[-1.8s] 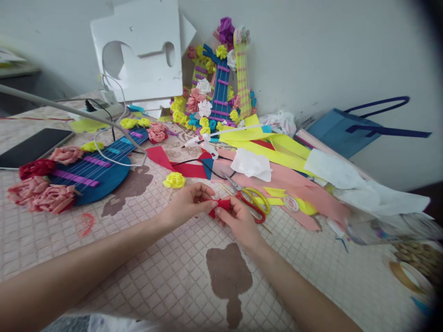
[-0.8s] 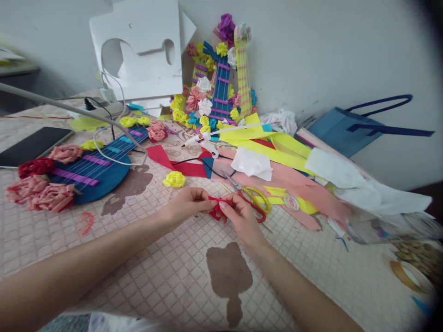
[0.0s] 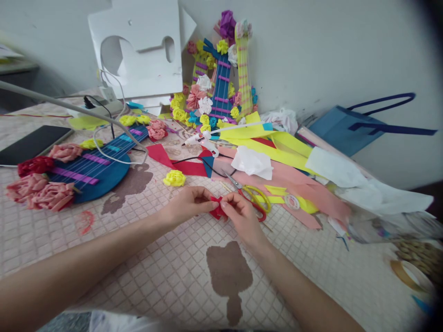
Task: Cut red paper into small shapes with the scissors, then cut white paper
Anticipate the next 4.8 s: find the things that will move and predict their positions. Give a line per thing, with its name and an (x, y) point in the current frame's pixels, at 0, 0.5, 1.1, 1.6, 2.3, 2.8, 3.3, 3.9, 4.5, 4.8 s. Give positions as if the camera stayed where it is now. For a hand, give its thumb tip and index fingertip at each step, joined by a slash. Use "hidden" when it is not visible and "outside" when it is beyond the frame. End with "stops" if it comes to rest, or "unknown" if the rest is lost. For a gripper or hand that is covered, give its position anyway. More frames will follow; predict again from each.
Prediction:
scissors with red and yellow handles: (249, 196) (249, 196) (249, 196) (249, 196) (249, 196) (245, 196) (253, 191) (251, 190) (248, 194) (231, 213)
small folded red paper: (217, 203) (217, 202) (217, 203) (218, 205) (219, 195) (211, 187) (217, 192) (226, 199) (219, 190) (205, 162)
left hand: (220, 205)/(214, 205) (218, 191)/(216, 204) (221, 210)/(214, 215) (219, 202)/(214, 207) (214, 193)/(209, 197) (209, 183)/(206, 186) (217, 189)/(210, 192) (224, 198)/(218, 202) (216, 186)/(211, 190) (199, 163)/(196, 165)
right hand: (221, 201)/(223, 208) (223, 202)/(224, 208) (222, 202)/(223, 208) (221, 201)/(221, 208) (227, 196)/(229, 204) (247, 204)/(257, 199) (242, 199)/(245, 193) (222, 199)/(233, 195) (224, 199)/(230, 196) (224, 212)/(219, 216)

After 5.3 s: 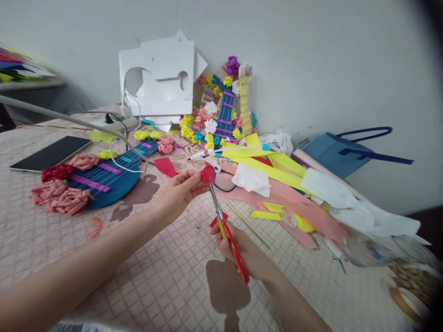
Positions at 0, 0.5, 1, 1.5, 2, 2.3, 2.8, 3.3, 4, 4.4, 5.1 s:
right hand: (215, 239)/(216, 238) (215, 234)/(214, 238) (218, 232)/(212, 236) (216, 232)/(212, 237) (213, 231)/(212, 237) stops

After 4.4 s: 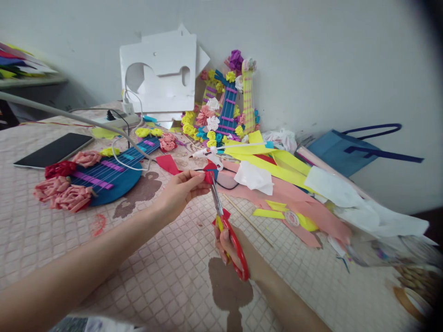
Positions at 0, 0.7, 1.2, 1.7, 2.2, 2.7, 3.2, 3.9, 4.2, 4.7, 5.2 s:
scissors with red and yellow handles: (224, 226) (225, 225) (225, 224) (234, 217) (249, 213) (257, 210) (257, 210) (257, 210) (257, 210) (250, 212) (260, 208)
small folded red paper: (208, 177) (208, 178) (211, 184) (208, 183) (217, 198) (226, 217) (224, 216) (223, 215) (218, 216) (218, 202) (216, 202)
left hand: (207, 175)/(203, 179) (208, 176)/(204, 180) (211, 181)/(208, 184) (210, 181)/(207, 185) (219, 196)/(215, 199) (229, 214)/(223, 218) (226, 222)/(225, 216) (226, 217)/(222, 218) (224, 211)/(218, 216) (222, 198)/(215, 203) (219, 197)/(213, 202)
right hand: (219, 228)/(217, 241) (221, 227)/(217, 240) (222, 226)/(219, 240) (227, 217)/(229, 229) (253, 209)/(257, 207) (228, 214)/(228, 218) (229, 214)/(229, 219) (236, 207)/(232, 214) (245, 212)/(252, 214) (250, 217)/(258, 211) (258, 214)/(251, 211)

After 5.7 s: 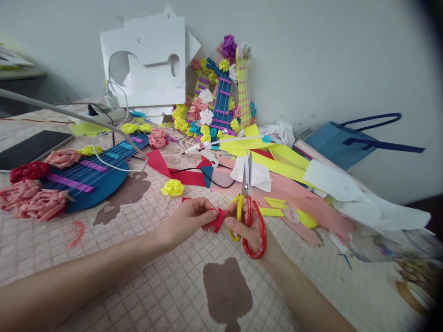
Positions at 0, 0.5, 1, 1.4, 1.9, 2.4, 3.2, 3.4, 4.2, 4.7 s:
scissors with red and yellow handles: (248, 212) (248, 215) (233, 239) (229, 238) (227, 235) (228, 234) (228, 236) (228, 234) (229, 234) (236, 229)
small folded red paper: (218, 218) (217, 213) (202, 185) (201, 184) (202, 183) (202, 183) (204, 184) (205, 187) (206, 189) (208, 194)
left hand: (223, 212)/(216, 220) (221, 209)/(214, 215) (205, 182)/(196, 188) (204, 181)/(196, 188) (205, 181)/(197, 189) (205, 180)/(197, 186) (205, 181)/(197, 186) (206, 184)/(198, 189) (209, 186)/(201, 191) (211, 191)/(205, 195)
right hand: (226, 218)/(229, 214) (240, 212)/(229, 216) (227, 240)/(218, 242) (218, 239)/(216, 241) (215, 236)/(218, 242) (215, 237)/(223, 243) (218, 236)/(221, 246) (218, 234)/(221, 245) (220, 234)/(225, 246) (240, 220)/(222, 234)

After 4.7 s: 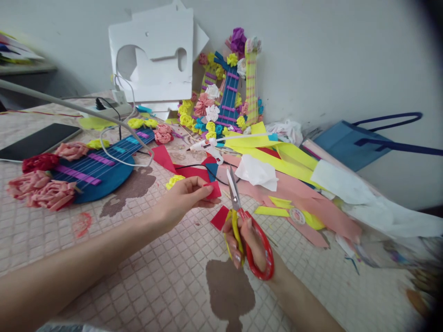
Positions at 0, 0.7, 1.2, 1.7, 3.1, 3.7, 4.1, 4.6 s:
scissors with red and yellow handles: (242, 227) (259, 215) (256, 215) (256, 215) (242, 235) (241, 233) (241, 232) (257, 211)
small folded red paper: (213, 191) (227, 219) (226, 217) (225, 215) (212, 189) (212, 188) (212, 188) (214, 201)
left hand: (216, 188)/(210, 192) (221, 219)/(232, 226) (231, 218)/(223, 224) (230, 216)/(220, 219) (213, 187)/(208, 187) (214, 187)/(207, 187) (214, 187)/(207, 187) (218, 201)/(211, 203)
right hand: (245, 218)/(226, 231) (236, 221)/(239, 214) (235, 215)/(234, 217) (242, 211)/(235, 219) (228, 236)/(227, 239) (227, 233)/(231, 243) (225, 233)/(234, 243) (252, 212)/(258, 210)

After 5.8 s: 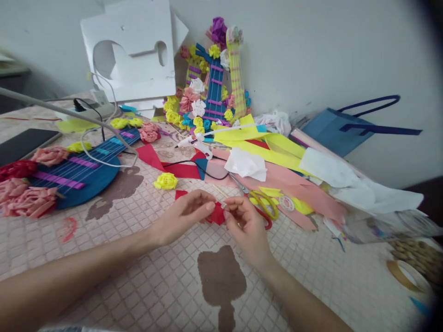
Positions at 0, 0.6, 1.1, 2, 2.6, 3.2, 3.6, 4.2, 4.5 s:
left hand: (215, 207)/(217, 205) (211, 221)/(219, 222) (216, 219)/(215, 220) (218, 220)/(213, 218) (216, 216)/(210, 219) (217, 215)/(210, 218) (217, 215)/(211, 217) (215, 211)/(211, 218) (214, 211)/(209, 216)
right hand: (225, 213)/(225, 205) (222, 212)/(220, 207) (220, 218)/(218, 209) (218, 218)/(218, 208) (214, 216)/(217, 221) (218, 211)/(218, 222) (215, 216)/(218, 222) (216, 213)/(219, 220) (223, 206)/(218, 221)

